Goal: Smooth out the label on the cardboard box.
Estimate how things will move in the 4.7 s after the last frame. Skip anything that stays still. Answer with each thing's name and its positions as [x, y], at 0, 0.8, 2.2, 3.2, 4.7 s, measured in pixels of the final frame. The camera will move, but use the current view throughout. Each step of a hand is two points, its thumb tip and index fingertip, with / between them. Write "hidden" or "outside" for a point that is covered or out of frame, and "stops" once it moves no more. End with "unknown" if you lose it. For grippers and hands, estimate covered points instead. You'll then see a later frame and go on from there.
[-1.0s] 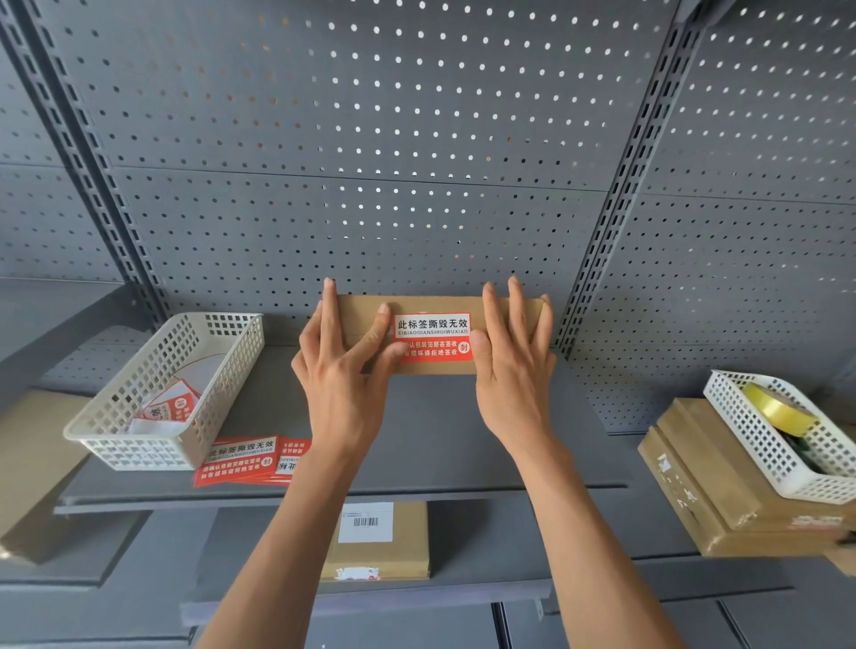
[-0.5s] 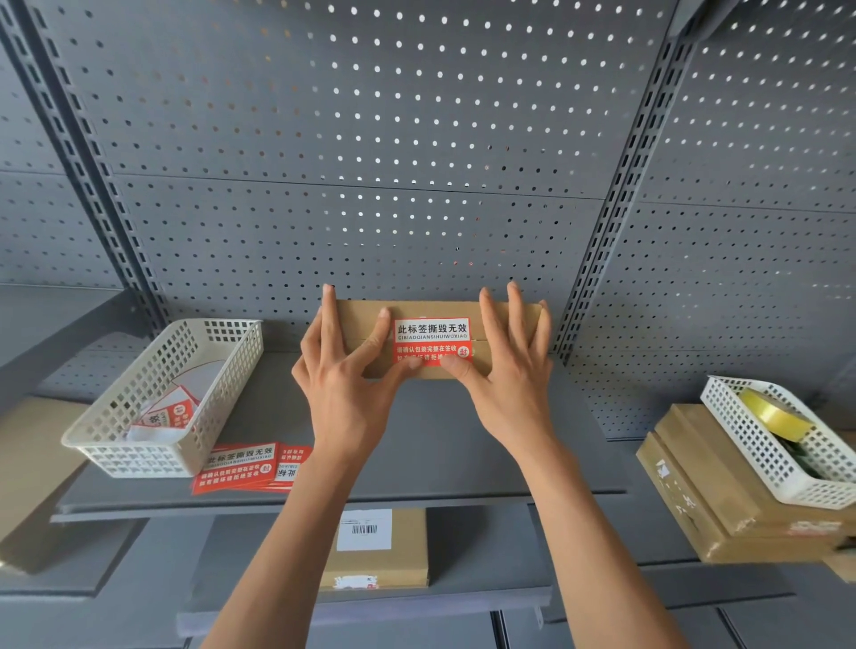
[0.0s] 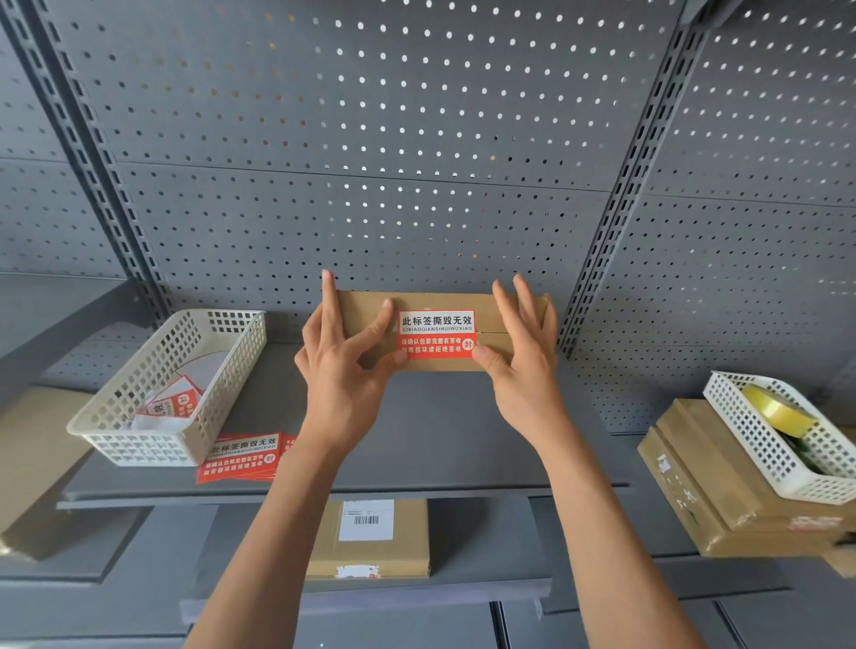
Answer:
brown cardboard box with red and white label: [441, 332] [443, 329] [441, 334] [442, 332] [421, 378]
left hand: [404, 355]/[393, 306] [405, 302]/[387, 318] [403, 312]/[391, 308] [451, 356]/[390, 305] [397, 456]/[383, 432]
right hand: [480, 346]/[497, 286] [470, 303]/[492, 292] [479, 313]/[487, 291] [442, 349]/[484, 280] [477, 444]/[471, 397]

